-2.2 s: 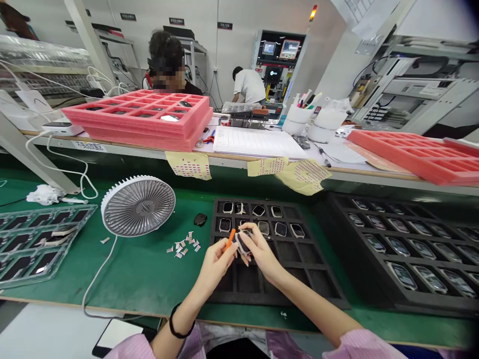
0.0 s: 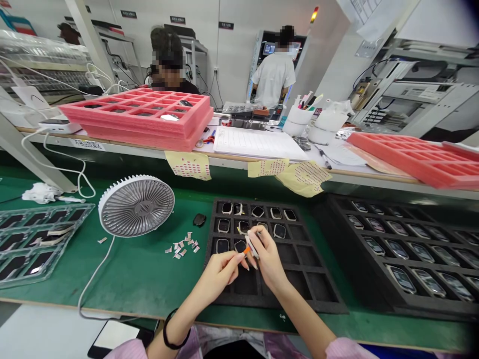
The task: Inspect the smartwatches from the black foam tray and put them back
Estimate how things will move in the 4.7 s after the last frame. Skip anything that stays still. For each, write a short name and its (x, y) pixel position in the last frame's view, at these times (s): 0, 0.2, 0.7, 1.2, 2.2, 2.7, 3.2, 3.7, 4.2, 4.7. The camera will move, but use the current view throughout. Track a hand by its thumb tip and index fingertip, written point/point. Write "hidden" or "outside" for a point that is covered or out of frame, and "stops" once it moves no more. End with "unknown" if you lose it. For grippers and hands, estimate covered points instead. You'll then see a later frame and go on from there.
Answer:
orange stick tool: (244, 253) (245, 254) (234, 257) (184, 247) (237, 249) (252, 251) (251, 251) (249, 253) (247, 251) (207, 243)
silver smartwatch: (252, 246) (250, 247) (247, 249) (297, 226) (298, 232) stops
silver smartwatch: (279, 230) (279, 230) (279, 230) (279, 230) (265, 234) (258, 245) (260, 245) (258, 247) (258, 247) (275, 227)
left hand: (244, 253)/(247, 272) (245, 254)/(248, 273) (248, 252)/(244, 266) (193, 244)/(189, 256) (234, 250)/(241, 259) (249, 251)/(252, 270) (250, 252)/(252, 270) (249, 253)/(252, 273) (247, 249)/(248, 270) (218, 242)/(209, 257)
right hand: (248, 231)/(250, 237) (246, 234)/(247, 240) (244, 239)/(241, 238) (296, 220)/(294, 221) (269, 227)/(262, 222) (253, 230)/(253, 236) (255, 229)/(256, 236) (252, 232)/(254, 240) (252, 232)/(254, 243) (272, 222)/(270, 221)

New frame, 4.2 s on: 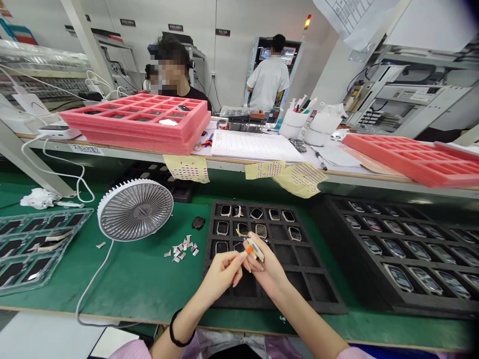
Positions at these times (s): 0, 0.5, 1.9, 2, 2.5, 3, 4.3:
orange stick tool: (245, 253) (206, 246) (220, 248) (232, 249) (248, 249) (248, 254) (189, 249)
silver smartwatch: (256, 249) (273, 228) hidden hidden (279, 233) stops
silver smartwatch: (260, 230) (260, 230) (258, 232) (257, 232) (256, 244) (256, 249) hidden
left hand: (246, 251)/(247, 272) (217, 245)/(208, 260) (217, 250)/(217, 257) (231, 251)/(232, 260) (248, 250)/(250, 267) (248, 255)/(250, 272) (198, 243)/(193, 256)
right hand: (250, 234)/(252, 245) (270, 223)/(268, 223) (255, 228)/(257, 224) (254, 225)/(253, 224) (248, 228)/(250, 233) (247, 232)/(243, 230) (241, 231)/(244, 227)

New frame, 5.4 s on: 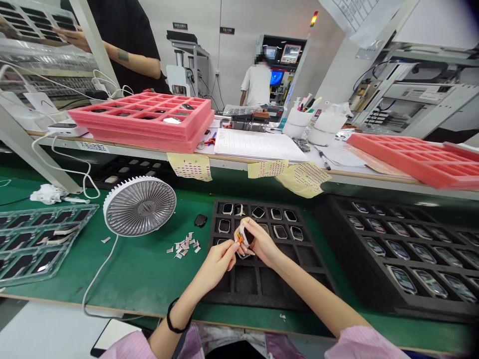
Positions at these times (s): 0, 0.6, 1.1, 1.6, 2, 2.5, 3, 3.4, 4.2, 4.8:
orange stick tool: (239, 241) (242, 242) (242, 242) (197, 239) (179, 246) (192, 251) (219, 238) (219, 237) (218, 235) (189, 256)
silver smartwatch: (245, 235) (248, 239) (248, 239) (249, 220) (240, 225) (241, 226) stops
left hand: (238, 243)/(240, 257) (241, 244)/(244, 260) (241, 241)/(242, 258) (210, 236)/(202, 251) (187, 243)/(184, 254) (200, 246)/(199, 255) (219, 239)/(222, 253) (218, 240)/(221, 254) (219, 238)/(216, 250) (201, 238)/(195, 254)
right hand: (243, 221)/(244, 228) (242, 222)/(243, 225) (241, 225)/(241, 228) (242, 212)/(243, 214) (230, 225)/(231, 224) (214, 228)/(223, 222) (216, 223)/(220, 228) (217, 222)/(219, 227) (217, 220)/(223, 226) (224, 214)/(222, 213)

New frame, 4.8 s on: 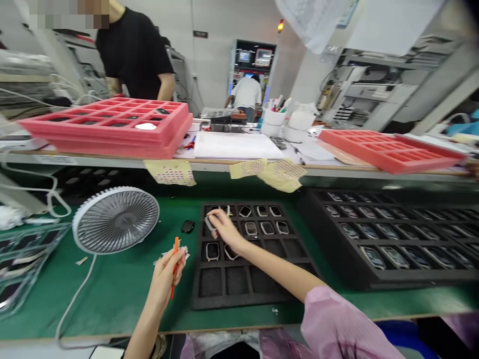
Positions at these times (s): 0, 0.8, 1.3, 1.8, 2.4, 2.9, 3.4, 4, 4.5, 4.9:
orange stick tool: (174, 267) (178, 257) (203, 258) (208, 256) (190, 264) (175, 263) (168, 261) (223, 258) stops
silver smartwatch: (213, 251) (205, 254) (203, 250) (206, 251) (200, 252) (209, 253) stops
left hand: (186, 247)/(182, 264) (181, 258)/(184, 268) (204, 259)/(209, 273) (208, 257)/(211, 271) (198, 250)/(196, 266) (183, 258)/(183, 271) (175, 258)/(175, 264) (222, 260)/(226, 275) stops
right hand: (209, 218)/(207, 218) (206, 258)/(214, 253) (205, 238)/(208, 239) (205, 239)/(209, 244) (206, 240)/(204, 240) (215, 246)/(215, 248) (227, 252)/(235, 250) (226, 241)/(225, 239) (225, 241)/(226, 247) (221, 243)/(227, 257)

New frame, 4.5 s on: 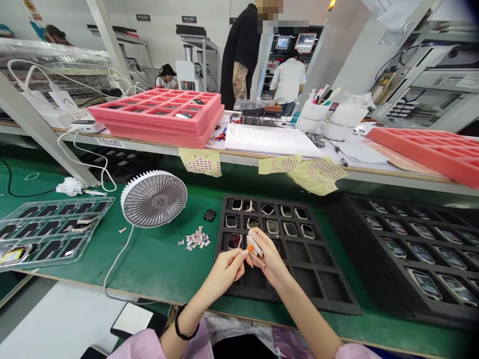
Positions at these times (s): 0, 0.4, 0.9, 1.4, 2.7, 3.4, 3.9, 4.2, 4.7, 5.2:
orange stick tool: (248, 250) (246, 248) (248, 248) (248, 251) (200, 237) (232, 234) (257, 248) (256, 248) (255, 250) (213, 239)
purple smartwatch: (273, 248) (273, 248) (273, 248) (273, 248) (272, 247) (268, 244) (265, 241) (265, 244) (261, 247) (275, 238)
left hand: (248, 251)/(250, 267) (248, 249)/(248, 266) (246, 251)/(247, 267) (248, 252)/(248, 271) (208, 238)/(205, 241) (237, 242)/(232, 233) (256, 249)/(256, 267) (254, 250)/(256, 269) (254, 250)/(254, 269) (222, 238)/(213, 252)
right hand: (250, 232)/(250, 239) (245, 234)/(249, 248) (251, 229)/(254, 240) (249, 233)/(249, 241) (275, 242)/(279, 246) (270, 235)/(269, 232) (261, 228)/(261, 236) (261, 229)/(260, 235) (256, 231)/(257, 244) (275, 233)/(273, 232)

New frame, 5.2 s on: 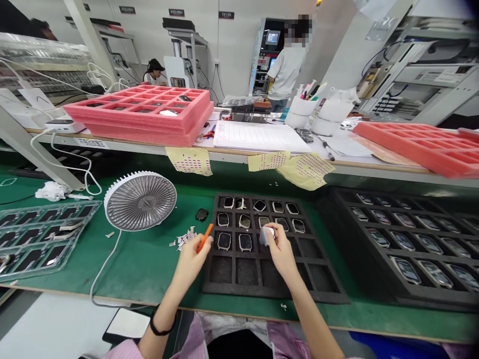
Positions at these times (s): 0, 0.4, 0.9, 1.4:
orange stick tool: (204, 240) (177, 241) (161, 244) (161, 244)
left hand: (213, 239)/(204, 253) (181, 239)/(181, 240) (208, 263)/(204, 249) (246, 297)/(241, 278)
right hand: (266, 231)/(264, 230) (271, 238)/(267, 233) (406, 326)/(385, 318) outside

